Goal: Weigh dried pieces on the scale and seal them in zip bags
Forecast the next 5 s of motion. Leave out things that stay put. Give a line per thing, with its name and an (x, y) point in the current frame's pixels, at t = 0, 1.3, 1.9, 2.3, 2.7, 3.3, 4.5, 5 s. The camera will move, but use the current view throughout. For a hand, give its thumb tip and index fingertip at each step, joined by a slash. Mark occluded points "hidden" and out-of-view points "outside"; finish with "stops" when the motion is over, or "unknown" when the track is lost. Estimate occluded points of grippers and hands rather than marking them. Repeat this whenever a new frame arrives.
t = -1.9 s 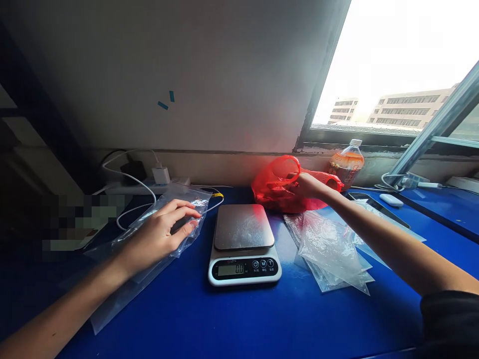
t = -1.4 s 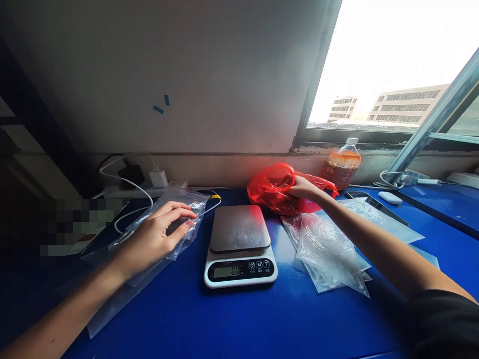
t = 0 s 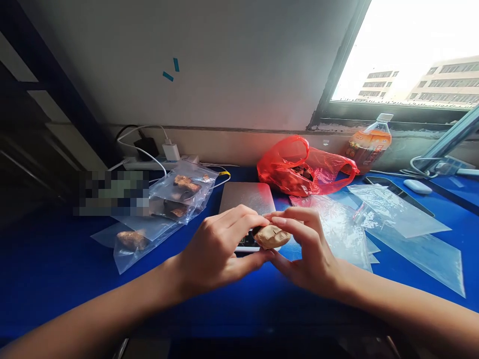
pale rounded dried piece: (272, 237) (260, 223) (270, 227) (265, 230) (249, 217) (237, 186) stops
left hand: (270, 252)/(272, 231) (259, 240)/(268, 207) (264, 245)/(275, 215) (256, 226)/(266, 218) (242, 207)/(248, 203) (229, 191)/(225, 170) (199, 199)/(198, 182) (196, 201)/(197, 183)
right hand: (272, 244)/(275, 219) (278, 236)/(282, 208) (273, 239)/(273, 217) (271, 242)/(267, 222) (274, 236)/(270, 216) (298, 200)/(296, 187) unknown

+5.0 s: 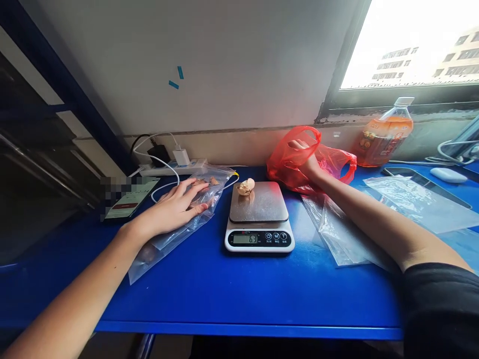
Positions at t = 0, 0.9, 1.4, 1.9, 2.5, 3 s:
right hand: (288, 144)/(277, 150) (323, 165)/(313, 163) (317, 151)/(314, 151) (312, 172)/(310, 177) (312, 181)/(309, 177) (312, 184)/(311, 182)

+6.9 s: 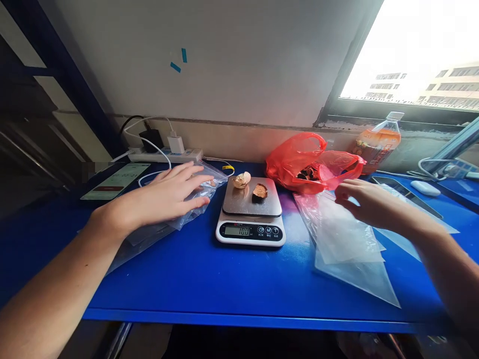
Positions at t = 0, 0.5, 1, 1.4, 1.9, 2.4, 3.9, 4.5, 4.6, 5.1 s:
pale rounded dried piece: (242, 181) (242, 181) (242, 181) (242, 181) (242, 181) (242, 181) (242, 181) (242, 181) (243, 178) (260, 175)
dark-rimmed brown dried piece: (260, 191) (260, 191) (260, 191) (260, 191) (260, 191) (260, 191) (263, 204) hidden hidden hidden
clear zip bag with red seal: (352, 249) (271, 299) (268, 311) (257, 314) (278, 314) (232, 280) (236, 224) (203, 189) (203, 188) (230, 212)
left hand: (211, 198)/(215, 178) (250, 235)/(256, 233) (248, 245)/(253, 260) (243, 243)/(247, 254) (233, 259)/(243, 275) (231, 200)/(222, 211) (247, 239)/(253, 174) (237, 204)/(195, 130) (236, 202)/(196, 129) (251, 229)/(232, 163)
right hand: (348, 200)/(347, 207) (262, 232)/(263, 239) (265, 251)/(269, 261) (272, 273)/(273, 285) (268, 260)/(268, 266) (278, 229)/(279, 237) (281, 222)/(272, 227) (253, 180)/(247, 162) (247, 187)/(238, 176) (247, 183)/(254, 178)

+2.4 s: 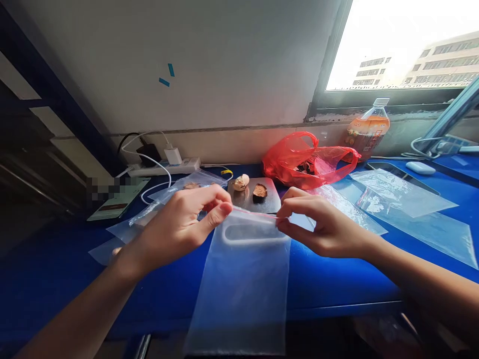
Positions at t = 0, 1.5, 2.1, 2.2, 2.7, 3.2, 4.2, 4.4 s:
pale rounded dried piece: (241, 182) (241, 182) (241, 182) (242, 180) (255, 176) (259, 239) (347, 281) (342, 284)
dark-rimmed brown dried piece: (260, 192) (263, 203) hidden hidden hidden hidden hidden hidden
clear zip bag with red seal: (243, 279) (241, 225) (205, 196) (205, 195) (233, 215) (265, 236) (325, 276) (321, 279)
left hand: (233, 203)/(226, 215) (253, 238)/(250, 176) (239, 206)/(191, 143) (237, 204)/(191, 142) (255, 228)/(229, 168) (282, 222)/(248, 172) (300, 221)/(299, 201) (296, 221)/(304, 209)
right hand: (280, 225)/(283, 233) (282, 217)/(274, 223) (252, 181)/(244, 165) (247, 189)/(237, 179) (245, 185)/(251, 180) (290, 204)/(302, 223) (309, 224)/(307, 233) (304, 224)/(306, 235)

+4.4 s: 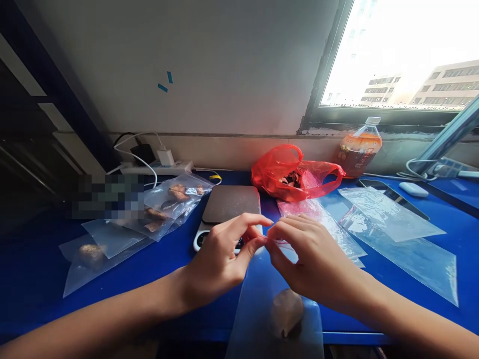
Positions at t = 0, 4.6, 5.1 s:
pale rounded dried piece: (287, 312) (81, 204) (61, 209)
clear zip bag with red seal: (278, 302) (116, 213) (110, 216)
bunch of filled zip bags: (138, 223) (116, 178) (118, 191)
left hand: (262, 237)/(271, 225) outside/(41, 164) (119, 223)/outside
right hand: (272, 241)/(273, 252) (130, 212)/(146, 171) (121, 210)/(176, 152)

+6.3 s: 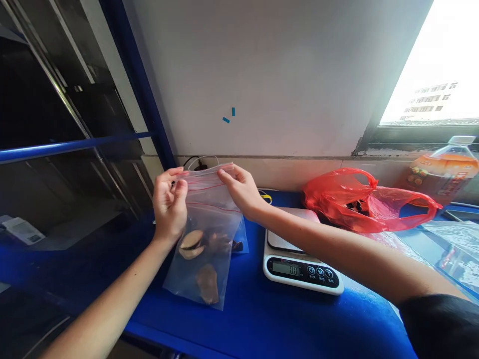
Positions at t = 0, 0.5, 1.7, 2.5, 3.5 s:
pale rounded dried piece: (192, 243) hidden (201, 227) (202, 236) (199, 232)
clear zip bag with red seal: (202, 234) hidden (212, 222) (208, 225) (205, 223)
bunch of filled zip bags: (213, 219) (215, 210) (217, 216) (211, 211) (210, 216)
left hand: (187, 180)/(186, 173) (226, 290)/(220, 251) (195, 191)/(192, 184) (207, 194)/(199, 182) (197, 193)/(195, 187)
right hand: (220, 170)/(217, 172) (225, 175)/(222, 173) (208, 187)/(223, 166) (210, 151)/(200, 154) (224, 172)/(219, 180)

